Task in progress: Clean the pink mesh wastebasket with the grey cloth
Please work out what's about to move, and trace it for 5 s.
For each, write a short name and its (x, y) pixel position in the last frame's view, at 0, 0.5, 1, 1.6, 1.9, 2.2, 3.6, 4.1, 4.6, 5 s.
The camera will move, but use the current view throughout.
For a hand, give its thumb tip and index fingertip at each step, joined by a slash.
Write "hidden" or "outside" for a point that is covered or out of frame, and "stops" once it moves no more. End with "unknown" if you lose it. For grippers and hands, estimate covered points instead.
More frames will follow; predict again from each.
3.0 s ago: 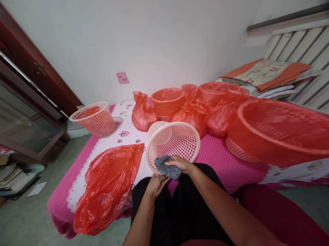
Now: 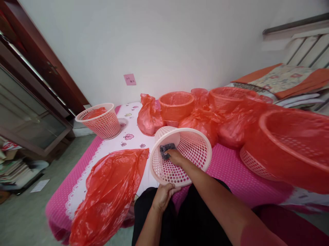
pink mesh wastebasket: (179, 153) (178, 154) (178, 153) (179, 153) (179, 153) (180, 153) (171, 148) (186, 160) stops
grey cloth: (167, 150) (169, 156) (171, 163) (177, 174) (178, 176) (178, 178) (227, 161) (172, 144) (174, 156) (175, 163)
left hand: (175, 185)/(174, 176) (174, 185)/(173, 177) (176, 188)/(172, 175) (176, 188)/(173, 173) (177, 188)/(174, 172) (178, 190)/(176, 174) (168, 175)/(160, 170) (174, 186)/(169, 181) (171, 186)/(166, 180) (172, 186)/(166, 178)

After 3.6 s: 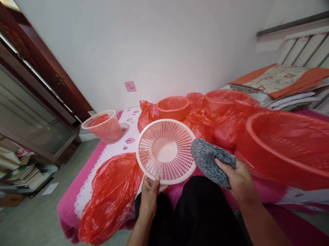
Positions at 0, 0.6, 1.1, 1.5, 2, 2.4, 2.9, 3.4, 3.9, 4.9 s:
pink mesh wastebasket: (166, 151) (180, 161) (179, 162) (179, 161) (180, 160) (181, 158) (183, 158) (183, 157) (183, 163) (177, 166)
grey cloth: (212, 162) (167, 147) (170, 158) (172, 165) (175, 180) (176, 187) (177, 189) (177, 184) (181, 160) (162, 134)
left hand: (162, 175)/(156, 171) (168, 185)/(165, 181) (165, 185)/(162, 180) (165, 185)/(162, 179) (166, 184)/(163, 180) (167, 183)/(164, 178) (167, 181)/(165, 178) (163, 181)/(165, 180) (164, 181)/(164, 177) (159, 182)/(160, 177)
right hand: (213, 158)/(210, 151) (173, 151)/(168, 150) unknown

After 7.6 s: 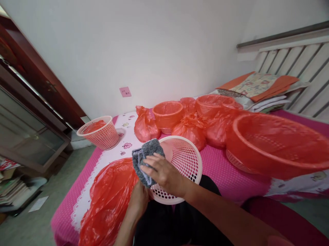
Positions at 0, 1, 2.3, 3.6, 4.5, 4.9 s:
pink mesh wastebasket: hidden (170, 170) (161, 160) (162, 160) (160, 159) (157, 159)
grey cloth: (148, 161) (159, 141) (192, 158) (192, 177) (183, 186) (181, 188)
right hand: (152, 173)/(140, 166) (159, 146)/(150, 140) (186, 156)/(188, 153) (183, 173)/(187, 174) (179, 180)/(180, 178) (173, 186)/(175, 181)

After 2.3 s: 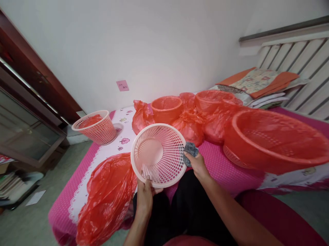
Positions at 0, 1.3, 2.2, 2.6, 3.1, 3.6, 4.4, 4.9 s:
pink mesh wastebasket: (158, 155) (160, 155) (158, 154) (155, 154) (157, 156) (151, 158) (165, 167) (168, 161)
grey cloth: (190, 153) (189, 172) (180, 181) (178, 182) (169, 193) (192, 171) (210, 152) (149, 163)
left hand: (150, 173)/(145, 169) (165, 179)/(168, 178) (163, 179)/(164, 173) (160, 179)/(166, 175) (151, 181)/(151, 172) (144, 181)/(144, 175) (146, 178)/(142, 165) (134, 166)/(135, 159)
right hand: (183, 151)/(186, 149) (181, 168)/(184, 169) (176, 175)/(177, 172) (170, 181)/(173, 175) (169, 200)/(166, 189) (184, 170)/(184, 163) (202, 156)/(206, 146) (147, 176)/(140, 169)

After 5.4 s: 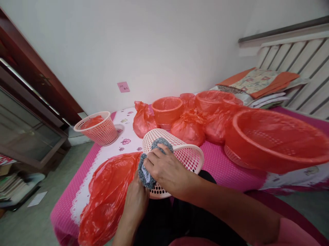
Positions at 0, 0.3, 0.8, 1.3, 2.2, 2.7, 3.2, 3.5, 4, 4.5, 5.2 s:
pink mesh wastebasket: (170, 159) (168, 161) (166, 163) (165, 164) (163, 162) (162, 159) (160, 159) (157, 159) (150, 153) (145, 148) (145, 147)
grey cloth: (153, 161) (161, 155) (175, 151) (185, 152) (192, 156) (198, 152) (200, 151) (199, 151) (196, 154) (192, 162) (180, 176)
left hand: (149, 177)/(147, 166) (150, 178)/(148, 163) (148, 179)/(144, 162) (146, 180)/(146, 170) (141, 181)/(139, 177) (143, 177)/(141, 179) (141, 179)/(139, 179) (145, 181)/(141, 178) (147, 179)/(143, 174) (151, 177)/(148, 171) (156, 175)/(157, 168)
right hand: (150, 168)/(147, 166) (159, 158)/(154, 156) (180, 154)/(171, 144) (187, 157)/(180, 146) (187, 159)/(187, 147) (190, 157)/(192, 143) (191, 156)/(193, 143) (189, 154)/(192, 145) (185, 155)/(188, 150) (181, 160)/(184, 156) (170, 172)/(173, 166)

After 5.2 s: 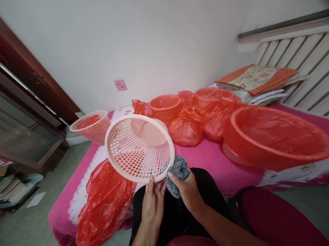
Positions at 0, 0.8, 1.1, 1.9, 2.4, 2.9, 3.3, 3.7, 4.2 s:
pink mesh wastebasket: (142, 146) (147, 149) (147, 150) (157, 150) (160, 152) stops
grey cloth: (177, 175) (168, 184) (167, 184) (194, 167) (195, 163) (195, 163) (192, 165) (191, 170) (197, 160)
left hand: (153, 174)/(154, 167) (156, 178)/(160, 171) (156, 179)/(161, 170) (147, 175)/(147, 170) (145, 173)/(146, 167) (137, 171)/(138, 168) (148, 174)/(147, 172) (146, 178)/(147, 172) (147, 176)/(149, 174)
right hand: (167, 172)/(170, 165) (158, 185)/(162, 175) (158, 185)/(162, 176) (197, 166)/(192, 160) (198, 159)/(195, 155) (200, 154)/(195, 152) (197, 163)/(193, 160) (191, 165)/(187, 163) (203, 156)/(201, 154)

